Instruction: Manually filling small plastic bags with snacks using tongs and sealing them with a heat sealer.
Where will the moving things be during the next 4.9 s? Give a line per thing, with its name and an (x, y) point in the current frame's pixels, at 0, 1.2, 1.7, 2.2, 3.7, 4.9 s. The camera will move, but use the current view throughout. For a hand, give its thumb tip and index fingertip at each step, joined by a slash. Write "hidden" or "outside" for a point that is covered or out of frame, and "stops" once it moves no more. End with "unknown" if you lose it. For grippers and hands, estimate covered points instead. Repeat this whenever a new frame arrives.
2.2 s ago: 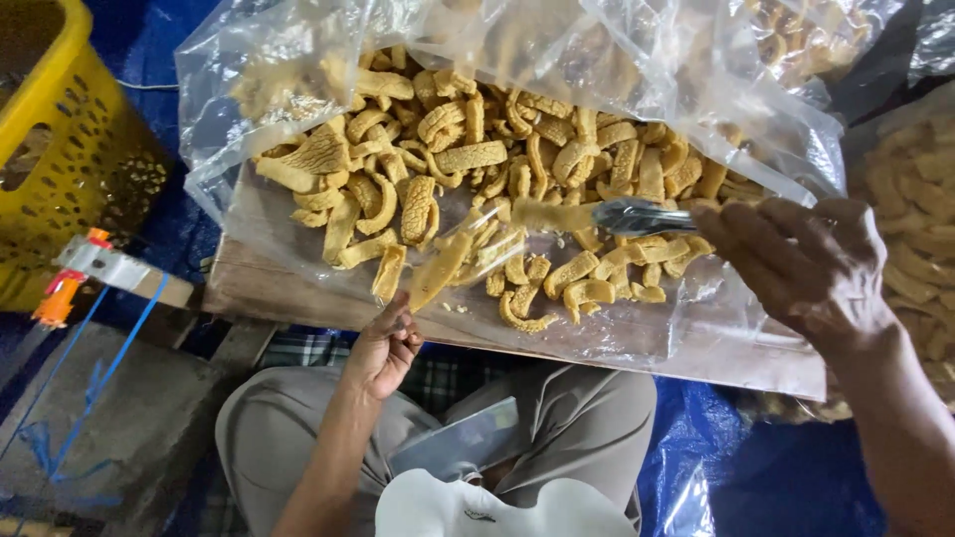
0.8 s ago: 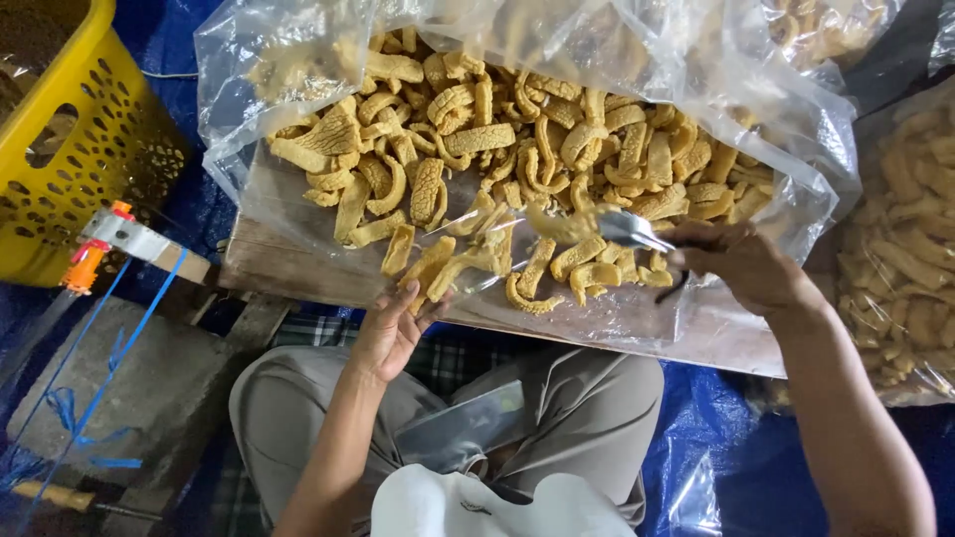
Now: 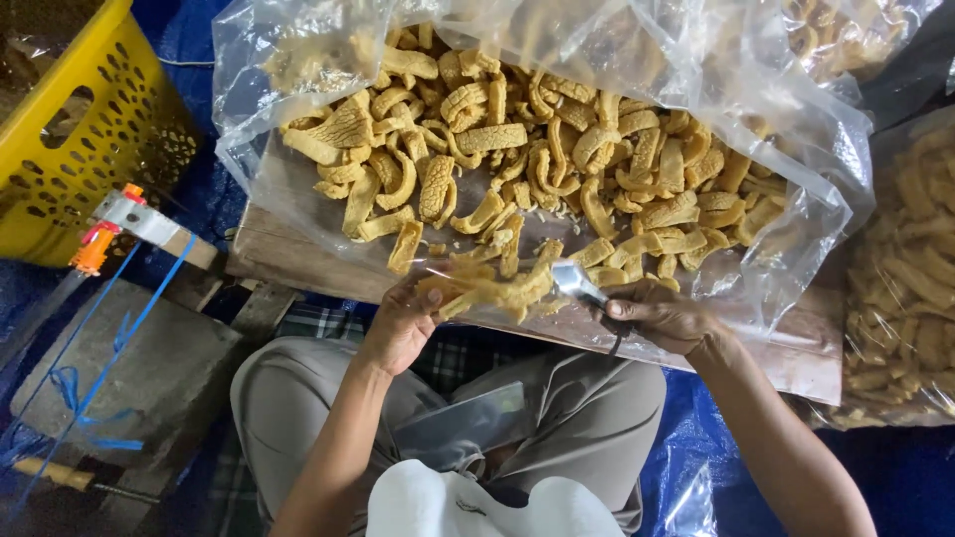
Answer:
metal tongs: (588, 291) (493, 218) stops
small clear plastic bag: (475, 288) (425, 280) (319, 347) (169, 410) (45, 455) (65, 478)
left hand: (439, 289)/(442, 261) (346, 318)/(389, 288) (294, 339)/(287, 302) (63, 394)/(99, 382) outside outside
right hand: (611, 307)/(593, 302) (488, 240)/(478, 232) (329, 309)/(326, 308) (181, 327)/(187, 345) outside/(9, 379) (24, 452)/(12, 419)

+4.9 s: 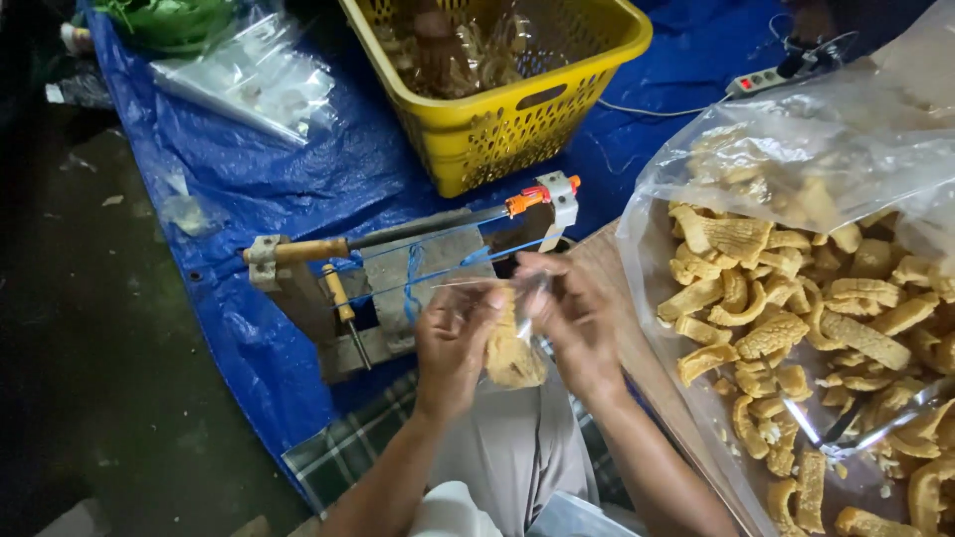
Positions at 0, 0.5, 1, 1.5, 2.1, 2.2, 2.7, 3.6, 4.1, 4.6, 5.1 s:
metal tongs: (851, 430) (851, 430) (851, 430) (851, 430) (851, 430) (851, 430) (851, 430) (855, 432) (836, 478) (948, 451) outside
small clear plastic bag: (510, 336) (531, 116) hidden hidden hidden hidden hidden hidden hidden hidden hidden
small clear plastic bag: hidden hidden hidden hidden outside (645, 533) outside (712, 394) (765, 404) (720, 360) (699, 353)
flat ridged yellow cracker: (867, 340) (867, 340) (867, 340) (867, 340) (867, 340) (867, 340) (867, 340) (867, 340) (867, 340) (867, 340) (926, 365)
left hand: (500, 293)/(497, 283) (485, 322)/(479, 293) (609, 520)/(617, 496) (595, 533)/(616, 530) (644, 531)/(652, 527) (650, 530)/(654, 525) (635, 536)/(631, 527) (669, 379)/(674, 381) (736, 395)/(736, 400) (674, 353)/(680, 355) (637, 354)/(652, 359)
right hand: (519, 305)/(518, 278) (537, 159)/(522, 124) (539, 412)/(530, 401) outside/(661, 533) outside outside outside (784, 431)/(814, 446) (782, 484)/(896, 465) (912, 453)/(949, 450) outside

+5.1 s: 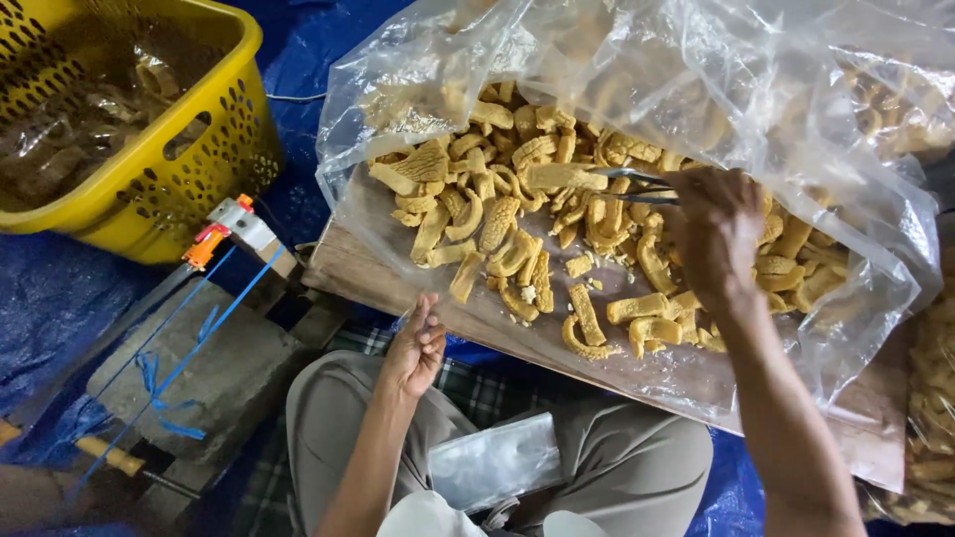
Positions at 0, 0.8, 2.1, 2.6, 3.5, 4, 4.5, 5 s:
metal tongs: (634, 186) (550, 200) (570, 196) (564, 225) (535, 236) (560, 237) (581, 239) (617, 247)
small clear plastic bag: (463, 265) (460, 257) (447, 277) (479, 270) (424, 283) (472, 281) (470, 275) (480, 279)
flat ridged yellow cracker: (564, 178) (465, 249) (443, 282) (470, 279) (413, 292) hidden hidden hidden
left hand: (420, 304)/(436, 297) (409, 310)/(431, 295) (410, 315)/(416, 325) (439, 312)/(448, 314) (395, 321)/(409, 296) (441, 306)/(459, 297) (441, 313)/(469, 275) (447, 314)/(471, 274)
right hand: (659, 208)/(666, 183) (583, 200)/(578, 189) (584, 208)/(588, 193) (607, 213)/(603, 203) (564, 236)/(562, 232) (610, 232)/(592, 234) (665, 237)/(651, 230) (657, 261)/(661, 227)

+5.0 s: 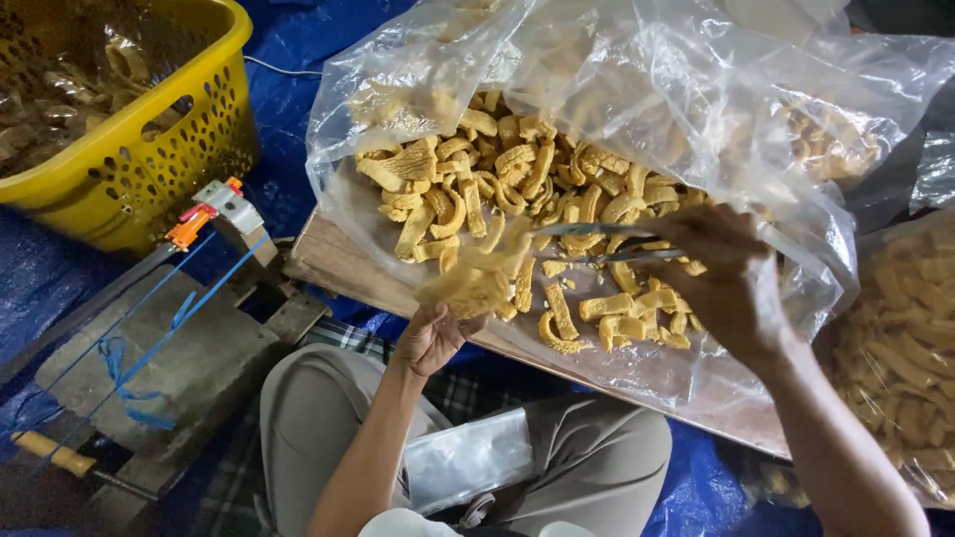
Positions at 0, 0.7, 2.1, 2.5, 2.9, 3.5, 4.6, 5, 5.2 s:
metal tongs: (609, 242) (581, 249) (530, 241) stops
small clear plastic bag: (475, 276) (453, 278) (503, 307) (430, 329) (342, 349) (224, 360) (104, 379) (107, 381) (93, 383)
left hand: (443, 307)/(464, 271) (416, 291)/(446, 271) (488, 285)/(487, 264) (404, 290)/(409, 287) (279, 314)/(293, 321) (159, 366)/(146, 338) (21, 398)/(13, 444) (20, 399)/(11, 447) (14, 402)/(6, 447)
right hand: (642, 256)/(646, 226) (582, 266)/(597, 236) (527, 261)/(538, 250) (452, 280)/(446, 291) (370, 282)/(367, 297) (242, 325)/(229, 300) (106, 312)/(111, 315) (111, 314)/(116, 316) (108, 317)/(113, 323)

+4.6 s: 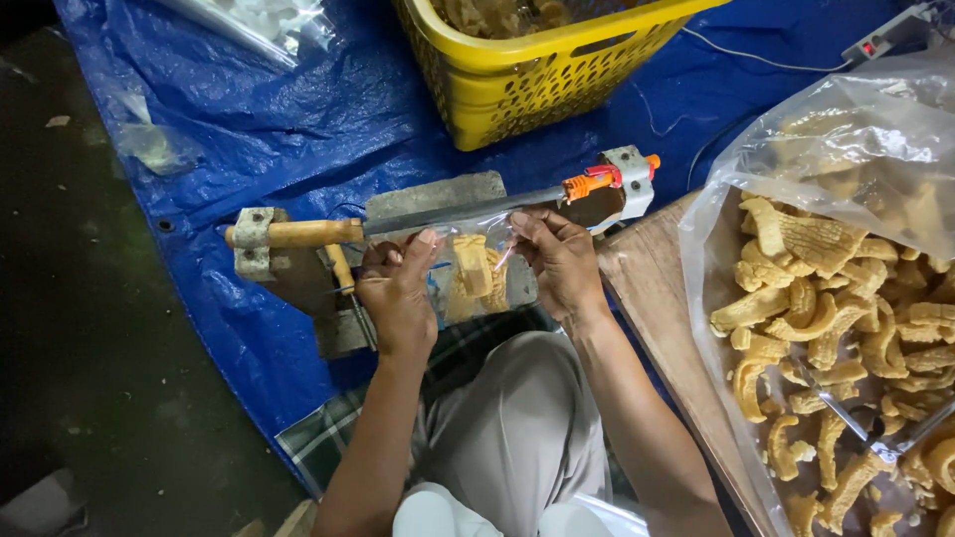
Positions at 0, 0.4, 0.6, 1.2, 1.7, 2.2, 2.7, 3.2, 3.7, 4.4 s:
metal tongs: (889, 436) (889, 436) (889, 436) (889, 436) (889, 436) (889, 436) (889, 436) (889, 436) (889, 436) (834, 490)
small clear plastic bag: (475, 265) (473, 268) (480, 270) (682, 400) (785, 127) hidden hidden hidden hidden hidden
small clear plastic bag: hidden hidden hidden hidden hidden hidden outside outside outside (820, 448)
left hand: (425, 236)/(398, 264) (423, 237)/(396, 265) (433, 244)/(406, 272) (587, 372)/(588, 363) (578, 411)/(581, 402) outside/(642, 522) outside outside (655, 470)/(655, 458) (784, 434)/(788, 423)
right hand: (517, 217)/(514, 221) (515, 220)/(514, 222) (525, 228)/(523, 235) (737, 374)/(725, 375) outside (697, 520)/(678, 516) outside outside outside (798, 500)/(829, 499)

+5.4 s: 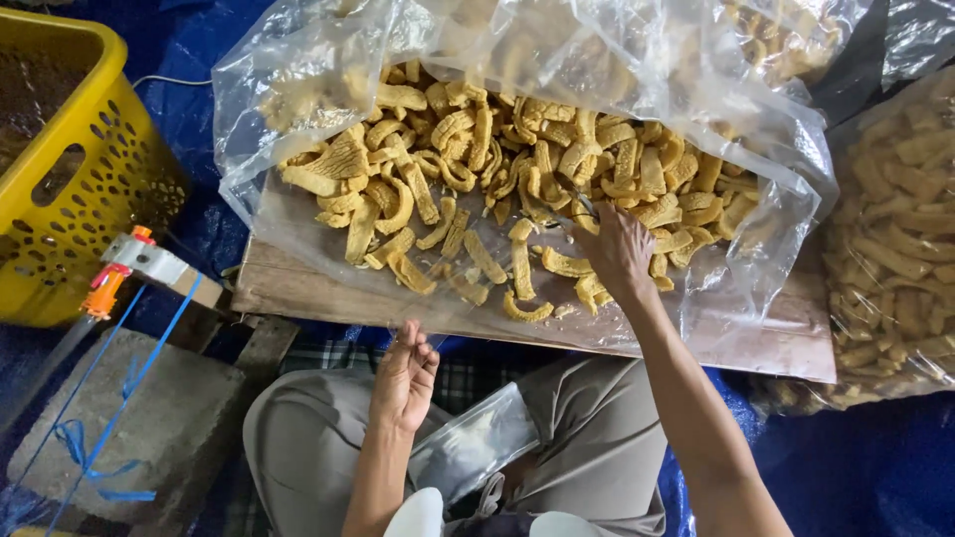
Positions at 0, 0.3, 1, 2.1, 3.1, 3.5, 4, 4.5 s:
metal tongs: (571, 213) (577, 210) (651, 181) (575, 229) (616, 202) (603, 182) (522, 208) (529, 197)
small clear plastic bag: (445, 291) (440, 288) (474, 237) (418, 284) (456, 255) (435, 263) (416, 263) (476, 275)
left hand: (408, 323)/(416, 323) (400, 319)/(410, 316) (412, 263)/(425, 256) (381, 305)/(391, 295) (424, 272)/(444, 262) (400, 281)/(436, 260) (381, 292)/(396, 266) (396, 297)/(447, 279)
right hand: (571, 232)/(593, 214) (584, 233)/(601, 216) (735, 199)/(693, 156) (577, 243)/(597, 231) (671, 218)/(656, 196) (650, 213)/(639, 179) (501, 230)/(540, 193) (528, 222)/(515, 230)

